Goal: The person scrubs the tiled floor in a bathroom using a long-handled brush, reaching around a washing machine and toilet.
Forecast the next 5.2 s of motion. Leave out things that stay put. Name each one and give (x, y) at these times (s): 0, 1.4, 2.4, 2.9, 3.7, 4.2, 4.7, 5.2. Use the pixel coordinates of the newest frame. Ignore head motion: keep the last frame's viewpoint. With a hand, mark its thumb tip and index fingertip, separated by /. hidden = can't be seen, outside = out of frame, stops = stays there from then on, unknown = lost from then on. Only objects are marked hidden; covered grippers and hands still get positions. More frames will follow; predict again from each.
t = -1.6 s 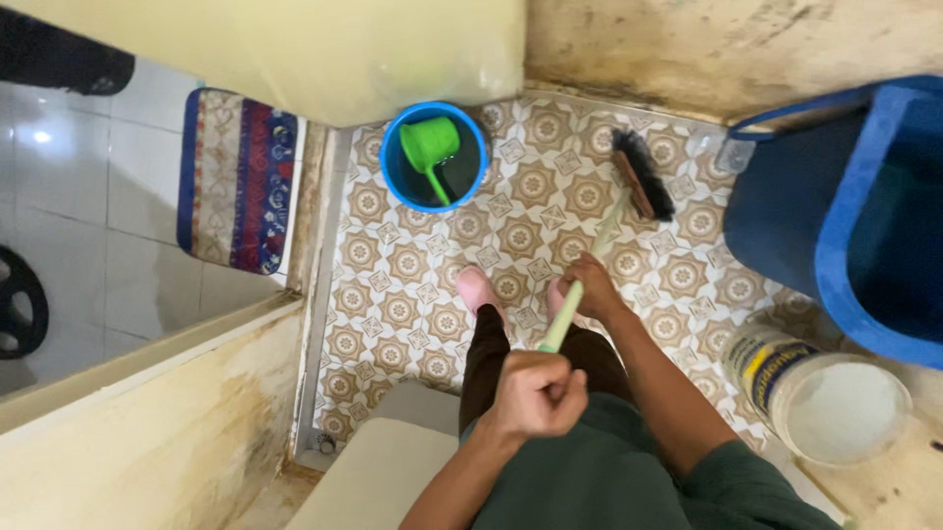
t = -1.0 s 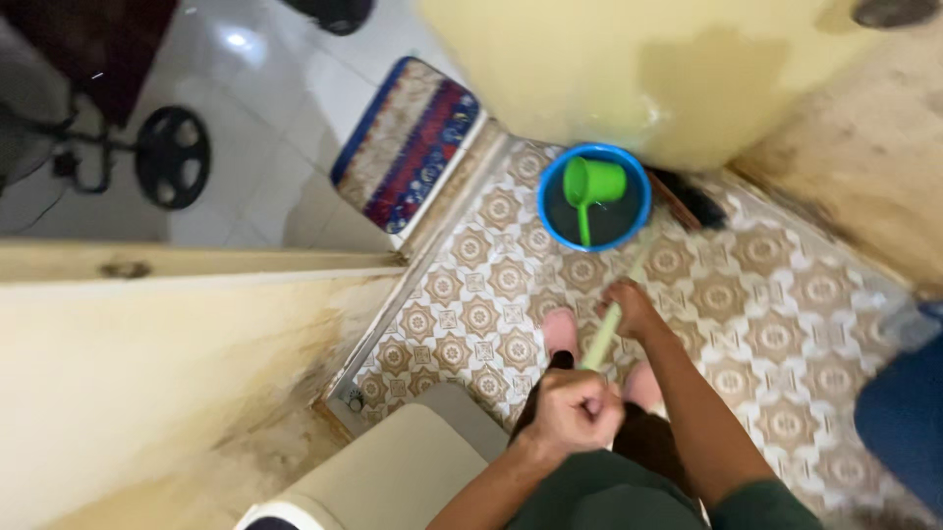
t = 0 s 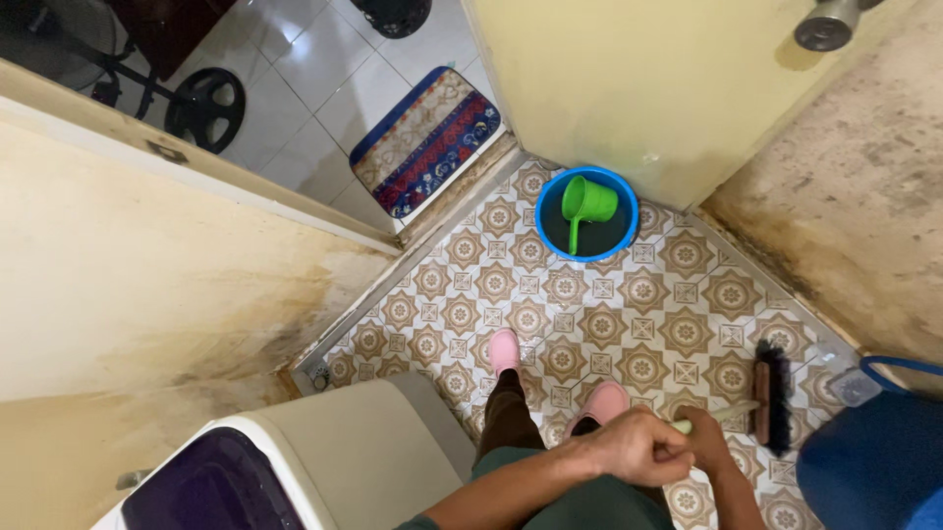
long-handled scrub brush with pale green handle: (725, 414) (426, 303) (711, 460) (589, 378) (436, 305) (569, 363) (729, 418) (646, 371)
left hand: (686, 461)/(643, 458) (316, 340)/(302, 367) (659, 468)/(623, 464) (506, 378)/(477, 394) (340, 335)/(322, 362) (489, 375)/(465, 386) (683, 495)/(651, 484) (545, 402)/(521, 415)
right hand: (655, 437)/(669, 409) (408, 344)/(411, 345) (638, 449)/(649, 443) (544, 389)/(548, 384) (422, 346)/(428, 344) (534, 385)/(535, 377) (677, 442)/(691, 416) (573, 391)/(578, 390)

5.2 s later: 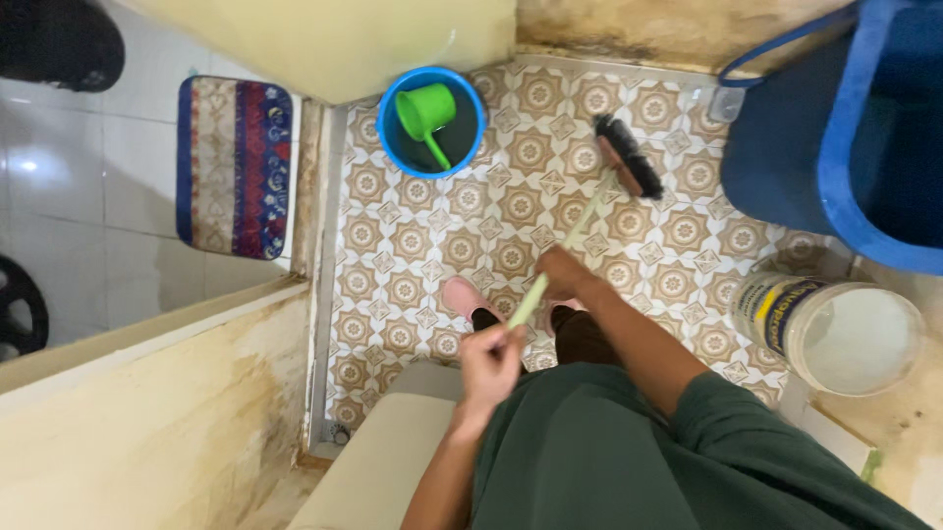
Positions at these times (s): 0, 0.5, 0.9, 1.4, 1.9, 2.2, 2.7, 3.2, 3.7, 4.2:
long-handled scrub brush with pale green handle: (579, 230) (359, 298) (402, 289) (648, 269) (668, 273) (518, 273) (484, 269) (641, 205) (453, 301) (334, 402)
left hand: (519, 328)/(509, 355) (224, 448)/(232, 477) (231, 412)/(243, 437) (584, 313)/(564, 326) (600, 313)/(579, 333) (401, 385)/(397, 418) (363, 403)/(365, 427) (586, 289)/(579, 309) (354, 474)/(365, 501) outside
right hand: (538, 287)/(542, 283) (346, 364)/(350, 359) (367, 350)/(374, 343) (580, 291)/(584, 293) (593, 295)/(601, 299) (466, 328)/(473, 322) (445, 334)/(452, 330) (600, 251)/(606, 246) (445, 377)/(447, 369) (376, 472)/(375, 466)

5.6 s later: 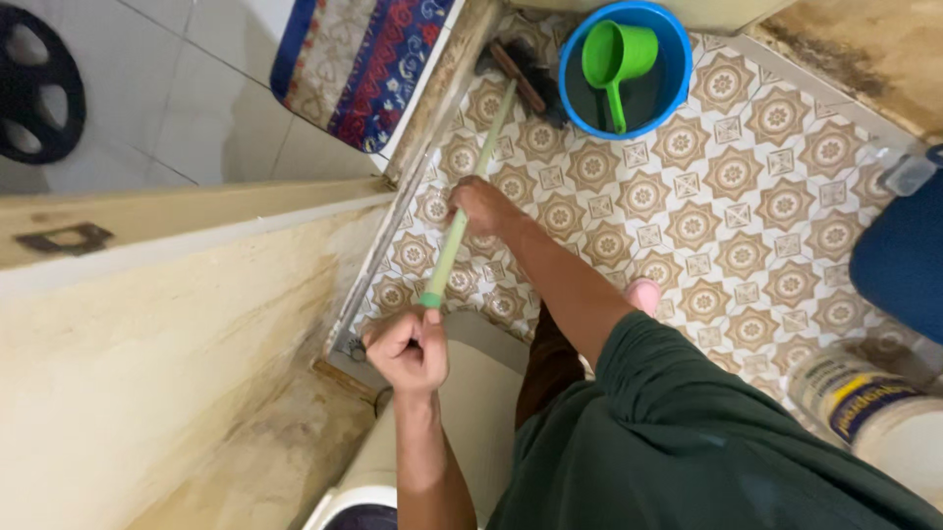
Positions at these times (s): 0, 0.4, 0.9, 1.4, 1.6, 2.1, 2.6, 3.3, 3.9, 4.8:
long-handled scrub brush with pale green handle: (480, 168) (484, 179) (647, 267) (805, 272) (683, 285) (690, 232) (739, 215) (905, 356) (734, 309) (650, 270)
left hand: (424, 310)/(418, 343) (394, 317)/(398, 355) (552, 375)/(552, 401) (739, 349)/(715, 367) (568, 399)/(561, 423) (640, 401)/(627, 420) (695, 357)/(694, 375) (927, 422)/(878, 432) (676, 360)/(656, 369) (522, 298)/(516, 315)
right hand: (448, 226)/(451, 222) (450, 253)/(450, 236) (566, 314)/(571, 304) (690, 307)/(700, 300) (596, 338)/(600, 330) (625, 303)/(631, 300) (663, 276)/(664, 269) (768, 353)/(779, 351) (632, 319)/(634, 316) (551, 282)/(544, 273)

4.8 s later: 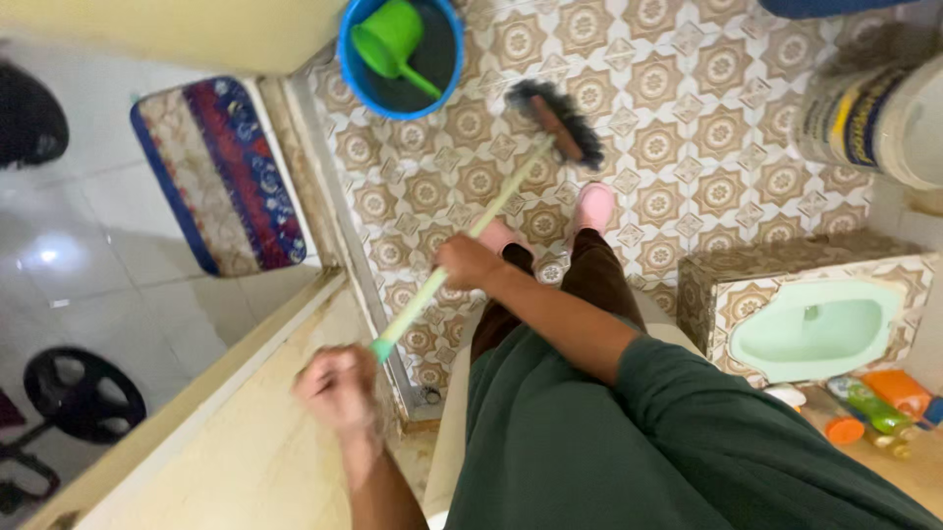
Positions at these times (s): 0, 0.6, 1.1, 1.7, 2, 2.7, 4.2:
long-handled scrub brush with pale green handle: (485, 221) (752, 143) (543, 221) (340, 312) (321, 321) (513, 232) (434, 247)
left hand: (347, 353)/(356, 366) (721, 210)/(698, 225) (472, 331)/(475, 354) (272, 486)/(300, 496) outside (473, 377)/(487, 393) (377, 405)/(384, 420)
right hand: (444, 278)/(436, 274) (670, 176)/(684, 184) (503, 272)/(513, 266) (357, 351)/(369, 341) (344, 373)/(335, 357) (504, 288)/(505, 279) (452, 297)/(443, 293)

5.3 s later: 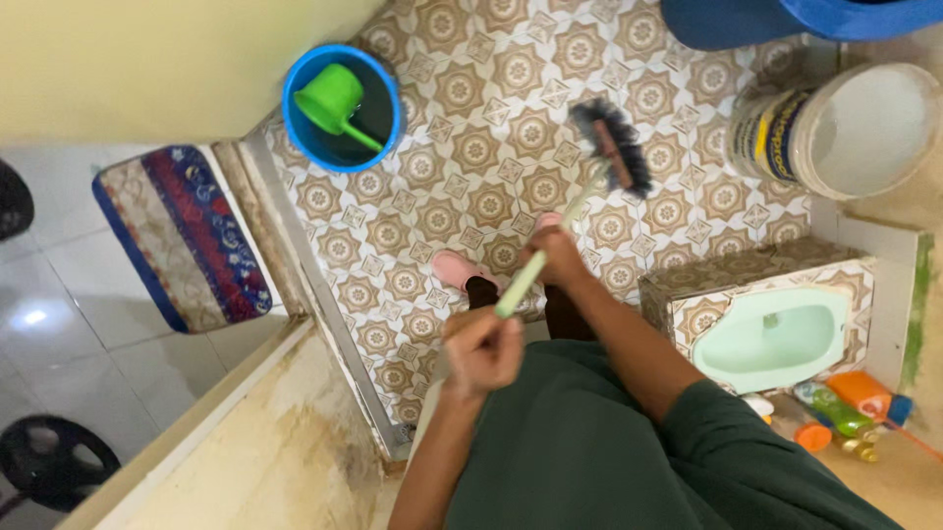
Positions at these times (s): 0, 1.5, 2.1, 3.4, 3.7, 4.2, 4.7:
long-handled scrub brush with pale green handle: (569, 215) (400, 215) (590, 33) (789, 5) outside (786, 143) (773, 255)
left hand: (514, 313)/(506, 338) (278, 380)/(295, 401) (509, 100)/(499, 138) outside outside outside outside/(931, 181)
right hand: (525, 259)/(530, 259) (391, 278)/(393, 268) (520, 114)/(529, 112) (633, 35)/(639, 46) outside/(710, 1) (663, 113)/(657, 126) (701, 186)/(689, 194)

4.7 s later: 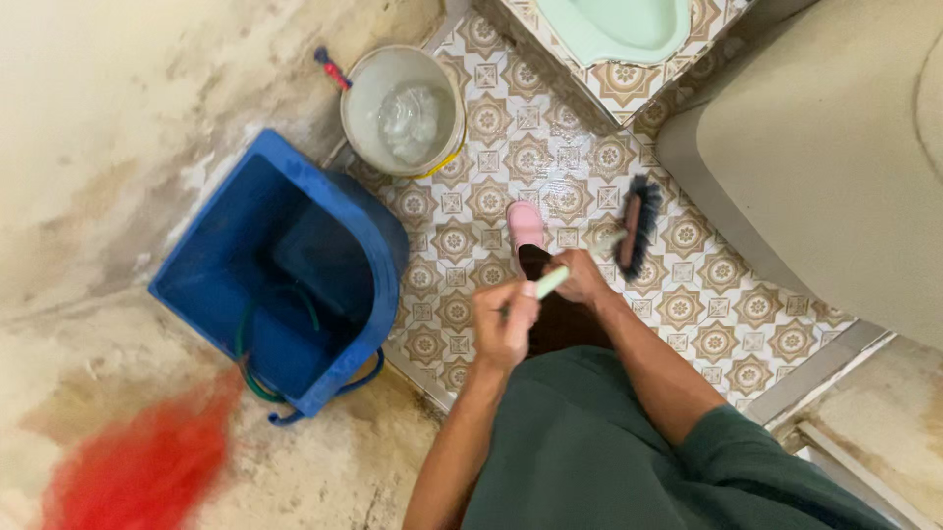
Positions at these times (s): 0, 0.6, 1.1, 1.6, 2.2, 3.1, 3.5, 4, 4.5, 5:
long-handled scrub brush with pale green handle: (597, 253) (480, 15) (530, 62) (627, 237) (541, 217) (758, 230) (846, 67) outside outside (790, 156)
left hand: (529, 283)/(532, 316) (453, 17)/(467, 92) (435, 10)/(441, 90) (564, 243)/(549, 263) (408, 265)/(410, 297) (893, 259)/(839, 283) outside outside outside (855, 94)/(826, 77)
right hand: (544, 274)/(554, 274) (424, 114)/(439, 114) (446, 138)/(457, 136) (559, 253)/(565, 257) (471, 260)/(473, 256) (621, 216)/(634, 229) (695, 85)/(702, 94) outside outside/(719, 22) (657, 156)/(662, 168)

